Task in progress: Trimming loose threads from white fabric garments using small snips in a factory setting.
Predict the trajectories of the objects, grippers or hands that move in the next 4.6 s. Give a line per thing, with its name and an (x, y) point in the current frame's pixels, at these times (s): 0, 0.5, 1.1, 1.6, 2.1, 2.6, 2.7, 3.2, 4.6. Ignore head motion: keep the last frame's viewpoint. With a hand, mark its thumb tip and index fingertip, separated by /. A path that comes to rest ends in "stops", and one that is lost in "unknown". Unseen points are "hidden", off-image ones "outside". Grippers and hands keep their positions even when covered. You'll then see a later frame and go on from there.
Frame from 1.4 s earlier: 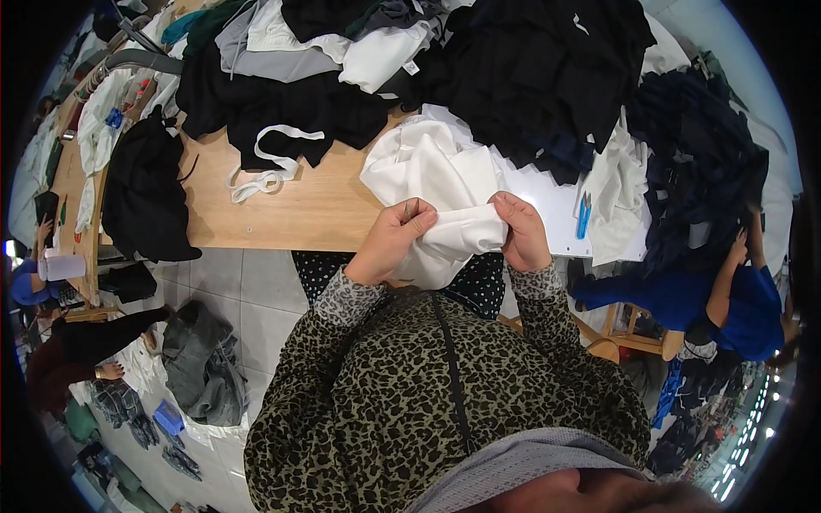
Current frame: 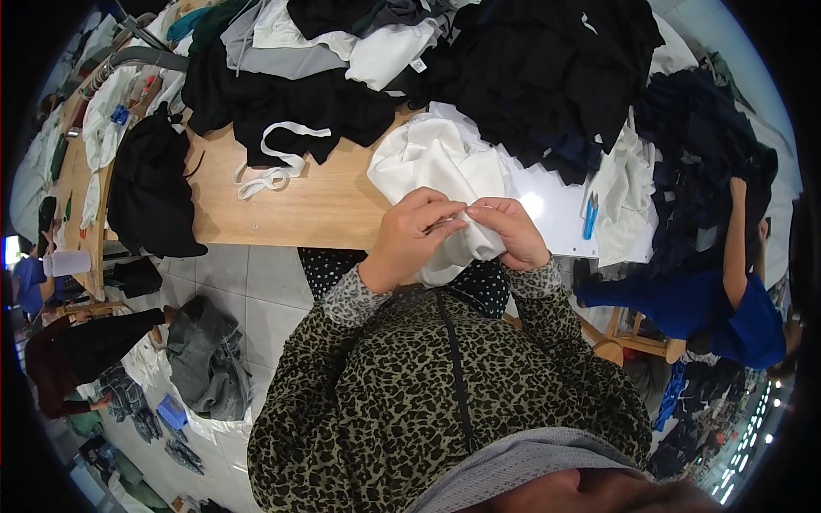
white garment: (439, 180) (438, 181) (435, 177) (434, 182) (435, 183) (436, 183) (436, 185) (433, 168) (391, 166)
red-handled thread snips: hidden hidden (432, 207) (441, 229) (442, 231) (416, 207) (412, 204) (408, 205) (360, 194)
left hand: (455, 221)/(459, 209) (448, 209)/(446, 206) (448, 210)/(443, 198) (446, 245)/(438, 219) (448, 250)/(440, 224) (450, 227)/(447, 188) (446, 220)/(443, 183) (447, 212)/(435, 187) (386, 183)/(370, 173)
right hand: (472, 210)/(464, 215) (469, 205)/(456, 191) (464, 210)/(460, 207) (465, 213)/(456, 214) (464, 217)/(457, 216) (482, 221)/(473, 190) (472, 228)/(461, 204) (465, 189)/(457, 160) (434, 168)/(430, 142)

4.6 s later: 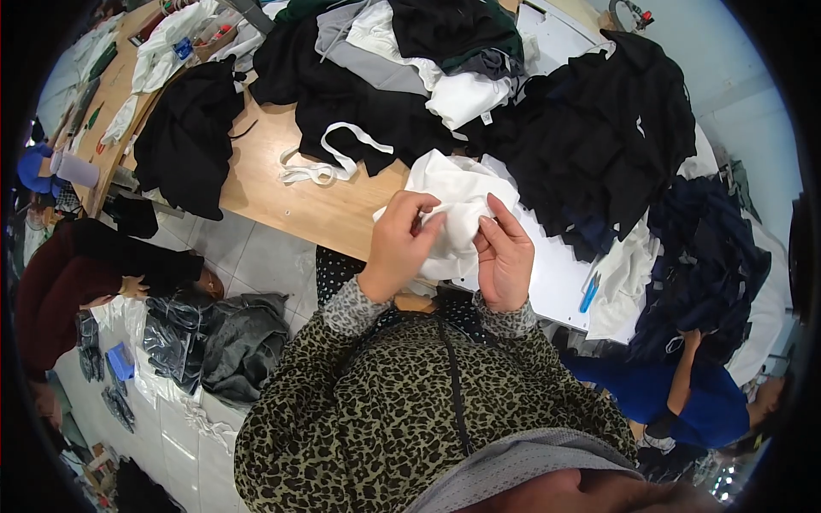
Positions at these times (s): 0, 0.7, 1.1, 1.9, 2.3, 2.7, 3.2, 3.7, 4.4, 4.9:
red-handled thread snips: (418, 221) hidden hidden (440, 220) (444, 223) (446, 225) (448, 225) (446, 229) hidden hidden
left hand: (444, 219)/(433, 206) (477, 248)/(472, 240) (467, 249)/(474, 242) (464, 223)/(462, 231) (469, 226)/(468, 233) (475, 231)/(471, 233) (478, 231)/(475, 233) stops
right hand: (488, 219)/(488, 196) (495, 227)/(492, 205) (501, 231)/(489, 207) (481, 244)/(492, 212) (486, 246)/(500, 212) stops

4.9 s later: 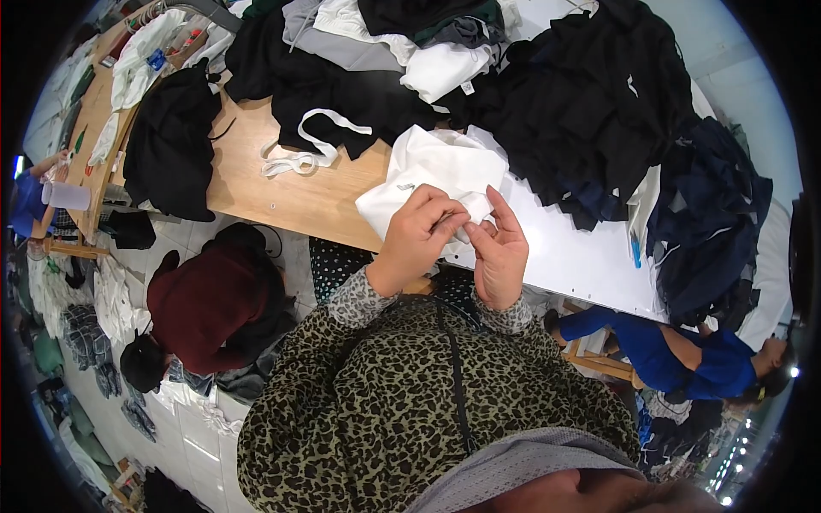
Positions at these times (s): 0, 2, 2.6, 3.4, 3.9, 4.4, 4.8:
white garment: (434, 178) (436, 182) (444, 182) stops
red-handled thread snips: hidden (450, 226) (445, 244) (439, 266) (445, 263) (442, 248) (440, 235)
left hand: (463, 210)/(457, 207) (458, 240)/(448, 208) (471, 251)/(473, 243) (440, 264)/(453, 252) (440, 257)/(457, 246) (470, 239)/(479, 224) (465, 245)/(468, 220)
right hand: (471, 225)/(489, 189) (472, 224)/(489, 187) (500, 223)/(492, 207) (512, 225)/(519, 194) (501, 226)/(517, 192) (487, 233)/(511, 192) (488, 235)/(514, 195)

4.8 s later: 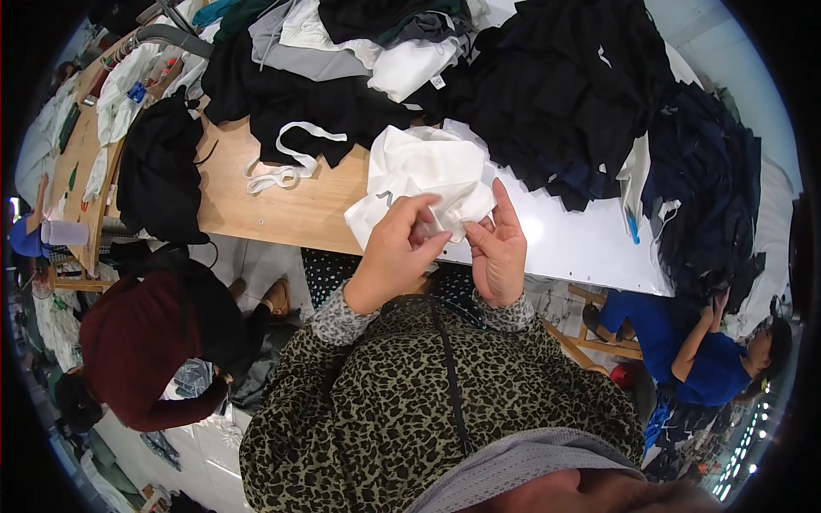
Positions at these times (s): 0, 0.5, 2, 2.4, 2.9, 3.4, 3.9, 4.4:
red-handled thread snips: (419, 232) (439, 227) (416, 227) (416, 227) (413, 229) (408, 226) (394, 216) (379, 206)
left hand: (446, 239)/(446, 214) (452, 228)/(449, 209) (444, 230)/(440, 214) (442, 236)/(441, 216) (440, 242)/(442, 219) (439, 236)/(430, 213) (415, 206)/(417, 214) (405, 204)/(407, 211)
right hand: (469, 226)/(493, 183) (465, 227)/(490, 182) (458, 229)/(473, 189) (470, 220)/(473, 189) (484, 212)/(482, 191) (472, 219)/(473, 193) (459, 213)/(459, 208) (463, 193)/(452, 205)

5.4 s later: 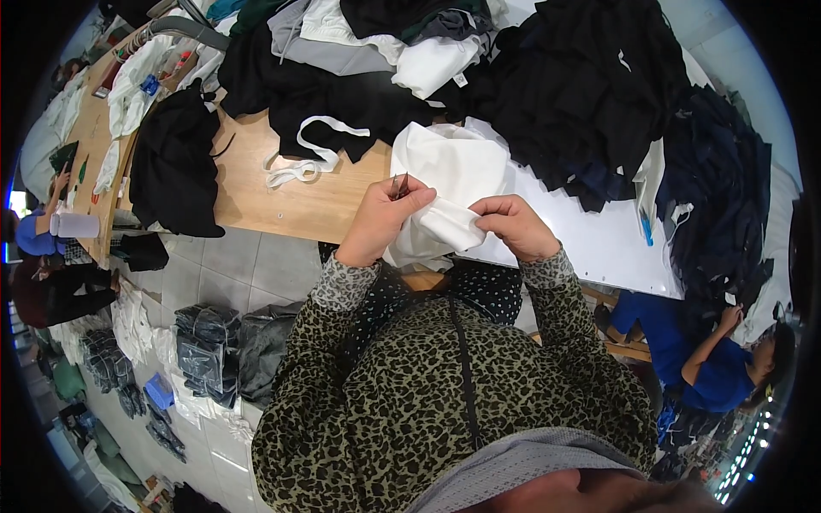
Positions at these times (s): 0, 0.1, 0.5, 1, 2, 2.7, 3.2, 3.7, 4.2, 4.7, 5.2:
red-handled thread snips: (399, 189) (399, 189) (409, 194) (418, 204) (438, 226) (435, 231) (410, 198) (407, 210) (418, 208) (413, 190) (409, 188)
left hand: (430, 193)/(429, 196) (432, 192)/(430, 195) (432, 192)/(429, 184) (460, 215)/(456, 211) (451, 242)/(442, 210) (445, 245)/(440, 218) (442, 216)/(438, 174) (440, 225)/(438, 179) (448, 222)/(446, 176) (446, 205)/(437, 168) (443, 203)/(436, 167)
right hand: (474, 222)/(464, 218) (472, 223)/(462, 219) (476, 208)/(466, 212) (475, 204)/(464, 210) (476, 207)/(458, 187) (473, 206)/(456, 187) (477, 216)/(463, 195) (486, 204)/(472, 190) (484, 205)/(469, 189) (467, 228)/(449, 187) (478, 225)/(458, 186)

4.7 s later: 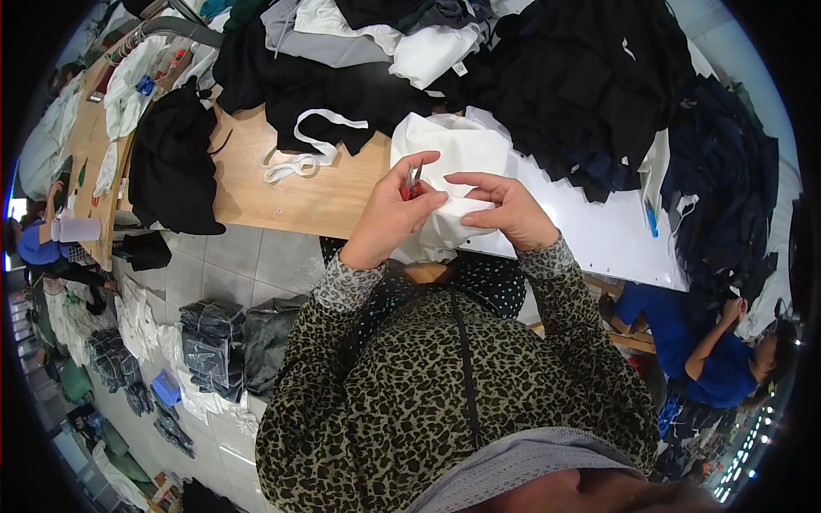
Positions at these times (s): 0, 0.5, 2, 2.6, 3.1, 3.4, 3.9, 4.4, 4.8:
red-handled thread snips: (412, 182) (408, 181) (454, 247) (459, 256) hidden hidden hidden (392, 182) hidden
left hand: (446, 198)/(437, 159) (443, 195)/(435, 158) (452, 239)/(461, 213) (453, 238)/(466, 221) (463, 212)/(467, 200) (461, 204)/(462, 204) (455, 198)/(454, 199) (422, 181)/(424, 187) (435, 261)/(440, 243)
right hand: (468, 220)/(449, 179) (479, 217)/(458, 178) (497, 194)/(494, 179) (506, 194)/(506, 167) (484, 211)/(490, 178) (482, 211)/(485, 179) (479, 212)/(487, 173) (487, 207)/(491, 173) (509, 199)/(509, 175)

